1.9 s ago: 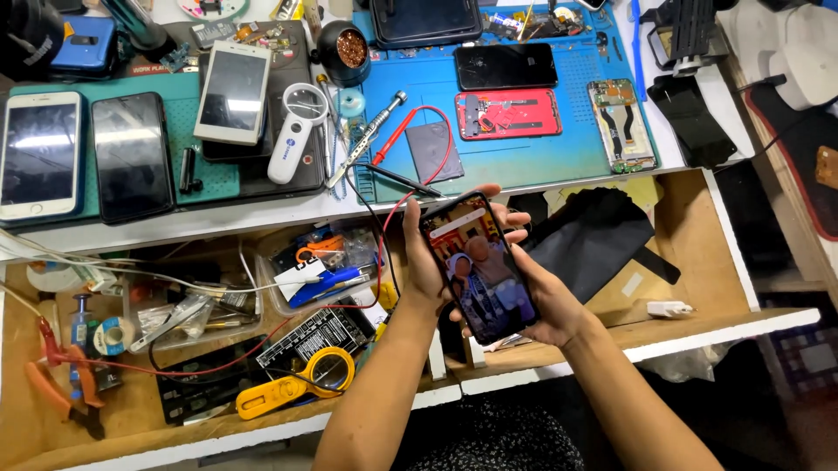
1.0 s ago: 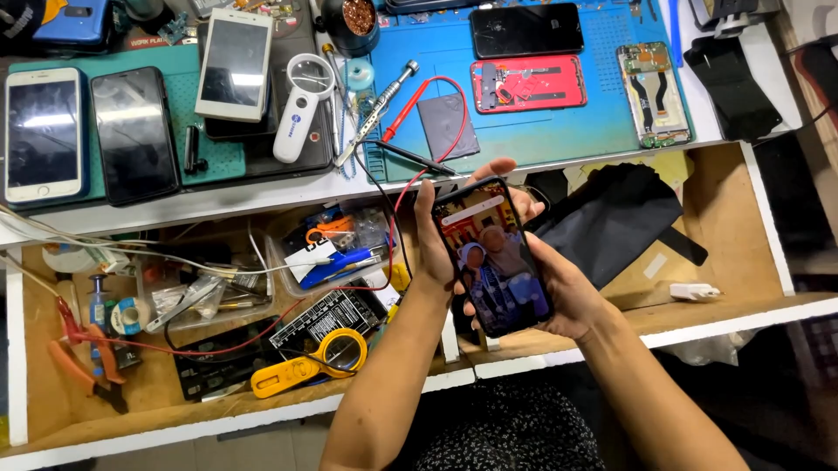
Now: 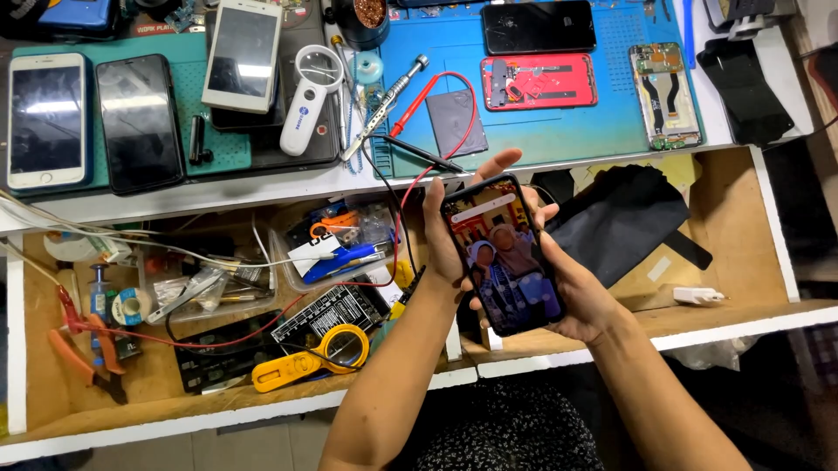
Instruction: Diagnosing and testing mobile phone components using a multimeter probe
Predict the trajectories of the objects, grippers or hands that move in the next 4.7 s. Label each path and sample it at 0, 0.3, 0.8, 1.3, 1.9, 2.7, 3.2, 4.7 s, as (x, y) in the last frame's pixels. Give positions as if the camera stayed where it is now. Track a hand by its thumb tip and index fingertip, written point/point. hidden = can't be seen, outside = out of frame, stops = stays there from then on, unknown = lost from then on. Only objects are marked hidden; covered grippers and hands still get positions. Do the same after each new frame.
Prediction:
left hand: (433, 187)/(522, 150) (426, 188)/(514, 147) (425, 189)/(511, 143) (420, 189)/(508, 139) stops
right hand: (536, 238)/(481, 245) (534, 238)/(477, 246) (535, 242)/(477, 250) (532, 236)/(474, 251) (534, 229)/(484, 256) (536, 227)/(484, 261) (532, 234)/(475, 248) (530, 226)/(477, 265)

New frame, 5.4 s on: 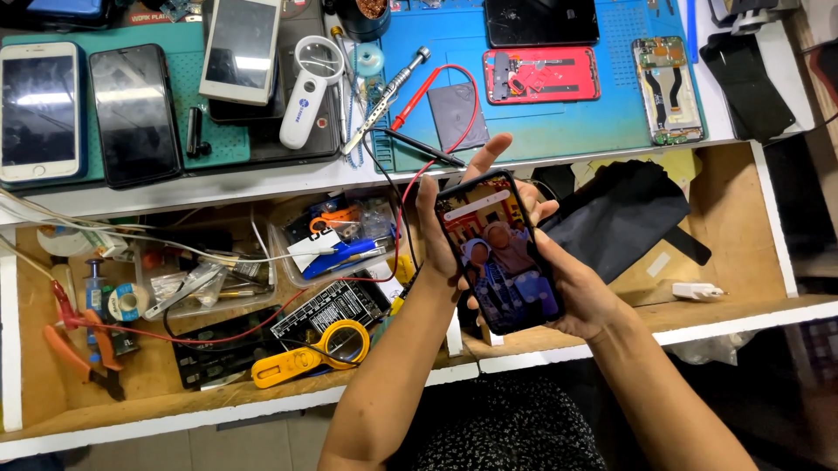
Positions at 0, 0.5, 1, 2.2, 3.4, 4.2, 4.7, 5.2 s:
blue-gray smartphone: (499, 251) (498, 251) (499, 251) (598, 172) (602, 153) (615, 98) (590, 121) (600, 130)
left hand: (418, 180)/(510, 134) (419, 180)/(510, 135) (417, 181)/(509, 134) (559, 240)/(553, 164) (588, 242)/(577, 196) (551, 203)/(534, 165) (535, 200)/(519, 169) (511, 231)/(521, 223)
right hand: (534, 222)/(479, 259) (535, 224)/(482, 262) (535, 222)/(482, 261) (647, 169)/(566, 165) (640, 141)/(574, 116) (639, 99)/(591, 50) (586, 131)/(593, 78) (612, 125)/(585, 86)

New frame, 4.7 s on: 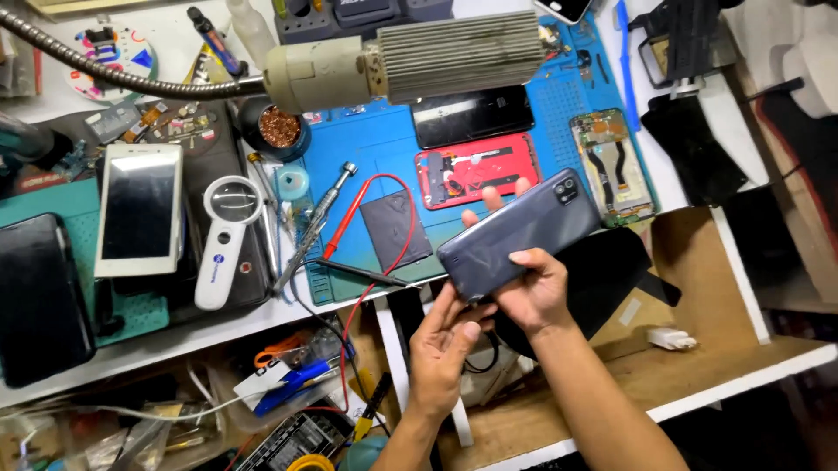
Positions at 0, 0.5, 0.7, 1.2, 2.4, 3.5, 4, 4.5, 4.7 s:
blue-gray smartphone: (519, 235) (527, 254) (548, 251) (538, 272) (544, 255) (557, 251) (562, 255) (553, 266) (553, 267)
left hand: (472, 327)/(455, 282) (462, 332)/(473, 315) (481, 342)/(485, 303) (518, 327)/(514, 289) (508, 273)/(508, 259) (517, 269)/(500, 228) (524, 279)/(512, 258) (517, 276)/(507, 281) (518, 276)/(511, 278)
right hand: (513, 256)/(515, 187) (537, 253)/(507, 203) (579, 236)/(530, 197) (565, 252)/(519, 214) (543, 251)/(540, 212) (561, 243)/(553, 209) (567, 256)/(571, 216) (553, 269)/(576, 228) (554, 266)/(574, 225)

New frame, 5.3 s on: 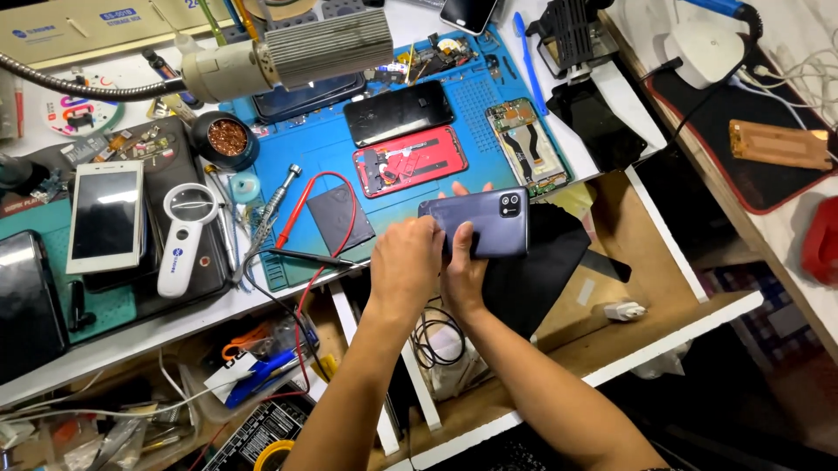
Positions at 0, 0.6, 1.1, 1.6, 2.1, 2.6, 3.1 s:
blue-gray smartphone: (473, 225) (482, 222) (446, 202) (452, 199) (454, 200) (472, 223) (461, 229)
left hand: (437, 238)/(433, 241) (448, 275)/(446, 229) (416, 242)/(428, 224) (420, 244)/(427, 218) (415, 237)/(422, 224) (447, 278)/(458, 233) (453, 264)/(455, 254)
right hand: (468, 222)/(493, 189) (474, 212)/(466, 191) (460, 209)/(463, 183) (466, 205)/(472, 180) (465, 207)/(474, 179) (516, 194)/(434, 188) (507, 201)/(436, 202)

